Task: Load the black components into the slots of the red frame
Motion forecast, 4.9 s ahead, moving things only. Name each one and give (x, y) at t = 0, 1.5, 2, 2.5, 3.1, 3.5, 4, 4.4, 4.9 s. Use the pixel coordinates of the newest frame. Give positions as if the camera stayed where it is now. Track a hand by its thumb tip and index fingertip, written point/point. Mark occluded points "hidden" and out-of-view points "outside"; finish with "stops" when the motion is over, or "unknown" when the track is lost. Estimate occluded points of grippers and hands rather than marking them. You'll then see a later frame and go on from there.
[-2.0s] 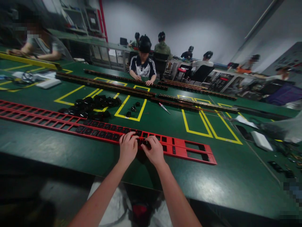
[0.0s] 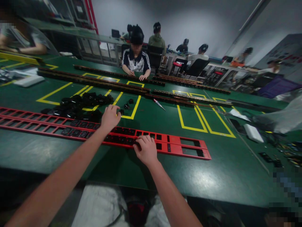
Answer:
black square plastic component: hidden hidden hidden hidden hidden hidden (121, 114) (131, 135) (136, 142)
left hand: (119, 113)/(120, 110) (128, 104)/(127, 105) unknown

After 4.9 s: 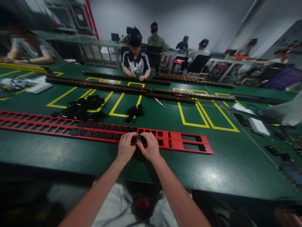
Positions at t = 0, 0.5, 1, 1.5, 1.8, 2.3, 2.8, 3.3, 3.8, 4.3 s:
black square plastic component: (138, 139) (140, 136) (144, 128) (143, 130) (142, 130) stops
black square plastic component: hidden hidden hidden hidden hidden hidden hidden (129, 119) (128, 119) (148, 121)
right hand: (138, 142)/(138, 135) (139, 140)/(140, 131) (143, 129)/(143, 125) (142, 132)/(142, 130) (141, 133)/(141, 130) (141, 132)/(140, 131) (143, 131)/(140, 131) (143, 131)/(142, 131) (128, 121)/(127, 116) (147, 123)/(144, 116)

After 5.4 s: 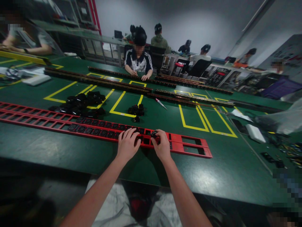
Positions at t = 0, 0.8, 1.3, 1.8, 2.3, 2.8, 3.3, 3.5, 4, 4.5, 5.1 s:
black square plastic component: (154, 134) (158, 133) (156, 134) (150, 140) (149, 141) stops
right hand: (154, 138)/(155, 136) (157, 137)/(159, 133) (153, 138)/(157, 131) (144, 143)/(149, 137) (145, 144)/(149, 140) (147, 143)/(148, 139) (147, 143)/(147, 138) (148, 143)/(147, 139) stops

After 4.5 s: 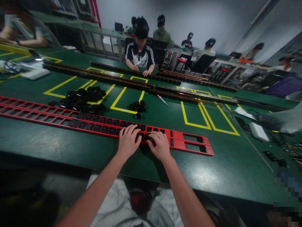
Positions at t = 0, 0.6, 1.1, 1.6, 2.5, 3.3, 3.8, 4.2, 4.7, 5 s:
black square plastic component: (137, 116) (137, 116) (137, 116) (137, 116) (139, 116) (166, 128) (160, 135) (158, 138) stops
left hand: (139, 135)/(140, 130) (139, 135)/(140, 130) (140, 136)/(142, 133) (141, 137)/(143, 133) (146, 143)/(150, 139) (146, 144)/(152, 140) (145, 144)/(151, 139) stops
right hand: (149, 140)/(148, 137) (148, 140)/(147, 137) (149, 140)/(148, 138) (149, 139)/(147, 139) (140, 118)/(136, 112) (165, 128)/(167, 123) (159, 137)/(160, 133) (157, 139)/(157, 135) (158, 139)/(159, 135) (157, 140)/(157, 137)

